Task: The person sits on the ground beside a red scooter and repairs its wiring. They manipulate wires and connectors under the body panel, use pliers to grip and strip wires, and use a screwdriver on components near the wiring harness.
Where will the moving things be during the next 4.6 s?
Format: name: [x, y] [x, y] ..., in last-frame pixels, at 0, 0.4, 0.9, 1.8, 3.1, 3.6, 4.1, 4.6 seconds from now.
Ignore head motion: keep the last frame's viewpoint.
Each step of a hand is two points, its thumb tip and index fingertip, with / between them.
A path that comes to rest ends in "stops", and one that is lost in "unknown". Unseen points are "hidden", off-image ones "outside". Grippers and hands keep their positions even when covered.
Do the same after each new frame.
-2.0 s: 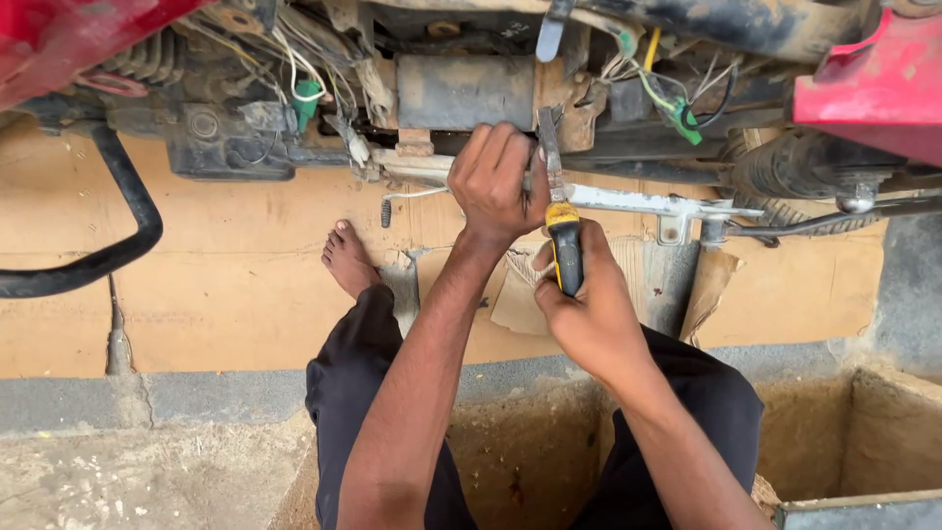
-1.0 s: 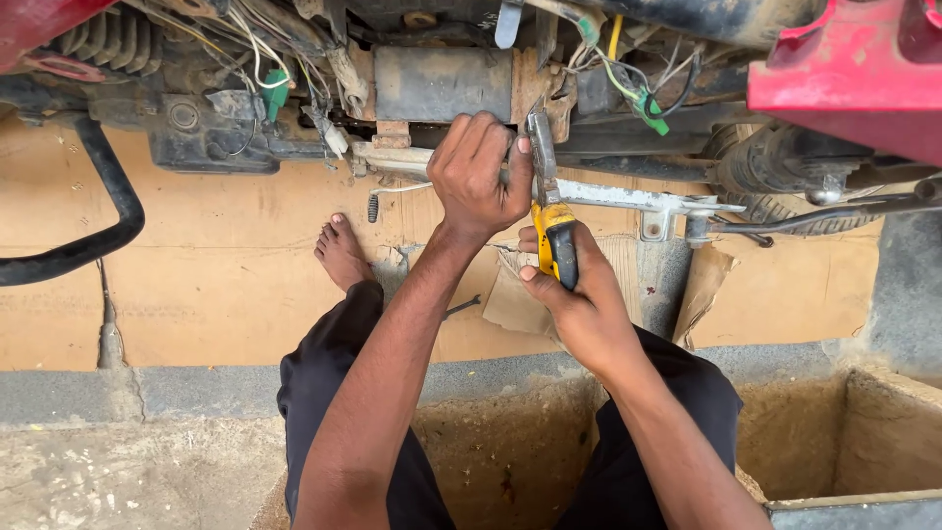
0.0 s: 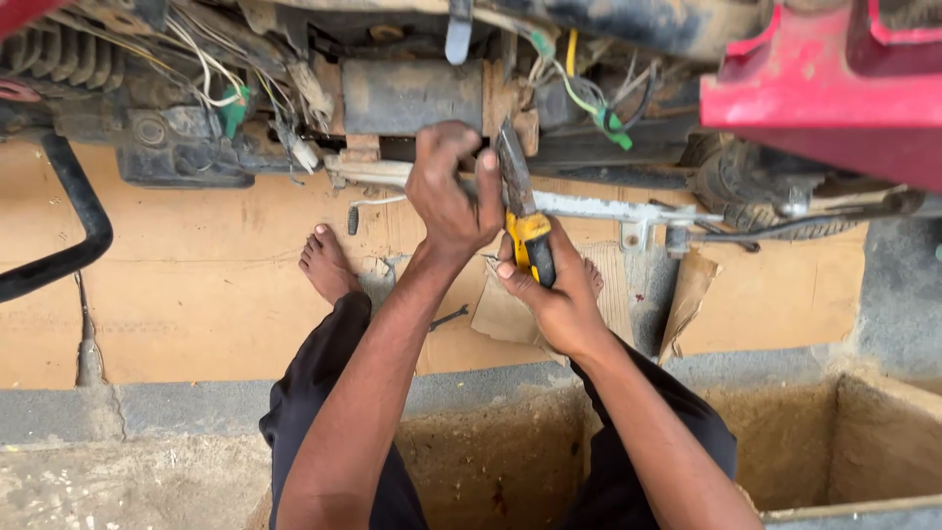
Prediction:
yellow and black pliers: [527, 225] [520, 224] [520, 230] [510, 210] [507, 218] [530, 230] stops
left hand: [489, 149]/[476, 141] [485, 154]/[478, 141] [484, 151]/[478, 139] [533, 175]/[490, 133] [541, 163]/[500, 109] [533, 152]/[503, 113] [531, 152]/[501, 114] [529, 160]/[500, 116]
right hand: [499, 267]/[511, 235] [494, 262]/[515, 225] [520, 277]/[531, 229] [510, 270]/[515, 252] [512, 287]/[509, 270] [521, 294]/[512, 274] [514, 291]/[508, 269] [515, 280]/[507, 250]

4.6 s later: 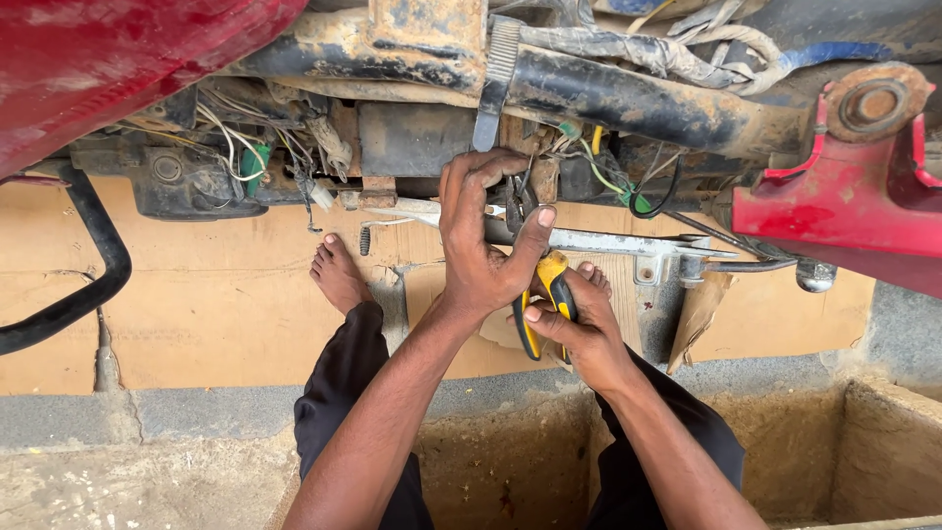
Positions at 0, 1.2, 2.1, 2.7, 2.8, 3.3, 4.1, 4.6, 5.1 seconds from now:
yellow and black pliers: [543, 266] [561, 286] [526, 251] [541, 289] [534, 288] [526, 282] [516, 269] [516, 275] [511, 275]
left hand: [548, 207]/[520, 167] [492, 167]/[501, 135] [494, 166]/[499, 132] [484, 166]/[493, 140] [488, 173]/[486, 147] [492, 177]/[490, 155] [500, 185]/[493, 158] [498, 191]/[493, 165] [501, 190]/[499, 159]
right hand: [531, 313]/[523, 282] [584, 355]/[560, 345] [524, 294]/[496, 295] [540, 353]/[512, 350] [528, 351]/[505, 344] [514, 346]/[491, 334] [527, 306]/[482, 312] [515, 310]/[481, 318] [506, 300]/[465, 320]

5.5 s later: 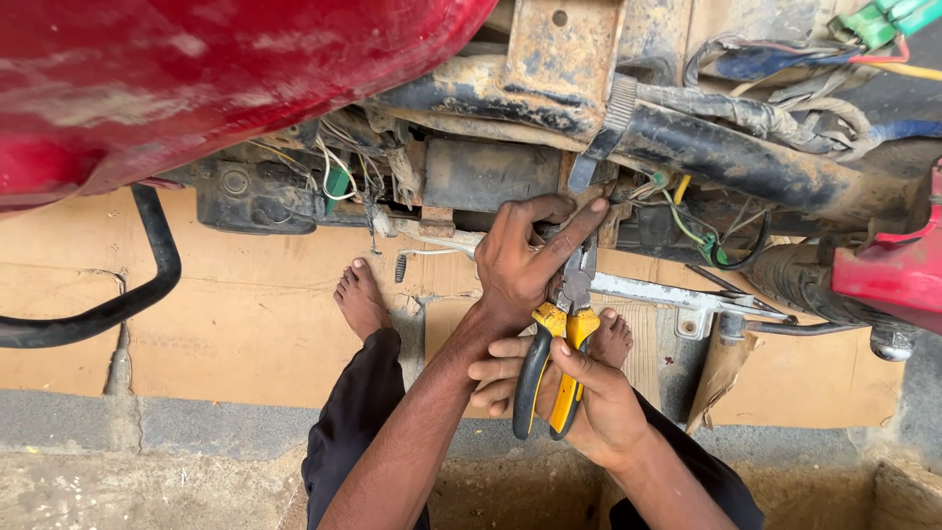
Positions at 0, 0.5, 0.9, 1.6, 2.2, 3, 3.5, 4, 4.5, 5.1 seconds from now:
yellow and black pliers: [567, 315] [566, 316] [580, 318] [583, 308] [592, 334] [584, 312] [601, 297] [598, 323] [615, 361] [588, 311]
left hand: [583, 237]/[597, 196] [579, 231]/[578, 217] [592, 251]/[586, 218] [573, 239]/[579, 215] [554, 219]/[569, 206] [558, 216]/[573, 200] [531, 249]/[568, 243] unknown
right hand: [559, 338]/[494, 345] [587, 327]/[498, 339] [602, 327]/[512, 348] [572, 350]/[528, 347] [574, 398]/[551, 395] [550, 362]/[541, 366] [560, 347]/[559, 349] [568, 368]/[560, 368] [572, 423]/[567, 424] [552, 363]/[550, 364]

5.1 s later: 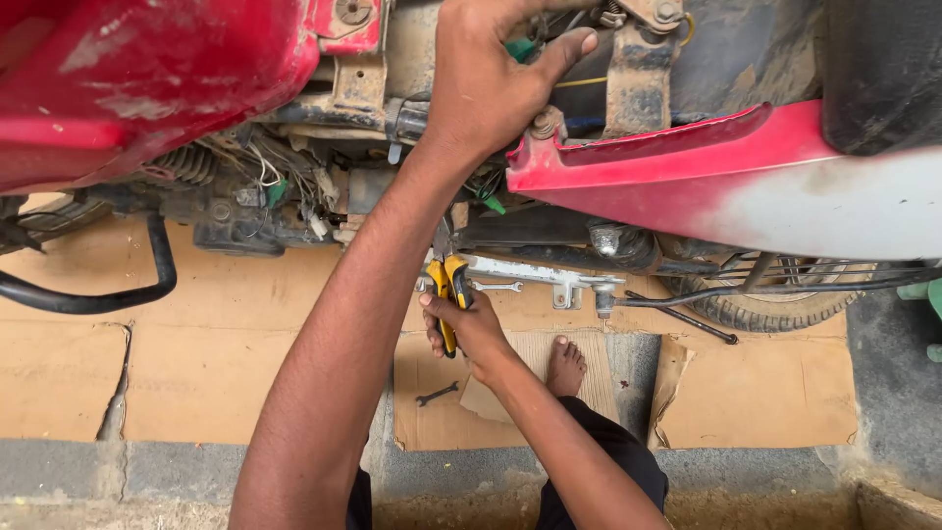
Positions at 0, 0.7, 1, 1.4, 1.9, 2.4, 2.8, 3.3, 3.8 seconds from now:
yellow and black pliers: [446, 266] [442, 262] [446, 262] [443, 273] [448, 283] [446, 280] [447, 280] [444, 287] [455, 280]
left hand: [591, 45]/[586, 1] [562, 61]/[601, 18] [575, 60]/[607, 16] [579, 58]/[585, 37] [597, 53]/[582, 54] [603, 51]/[582, 46] [592, 23]/[569, 27] [597, 41]/[596, 23] [599, 41]/[578, 24]
right hand: [422, 301]/[427, 308] [426, 283]/[422, 300] [433, 276]/[424, 297] [425, 293]/[416, 303] [438, 304]/[426, 299] [438, 308]/[427, 303] [437, 308]/[424, 295] [438, 318]/[421, 304] [444, 304]/[430, 306]

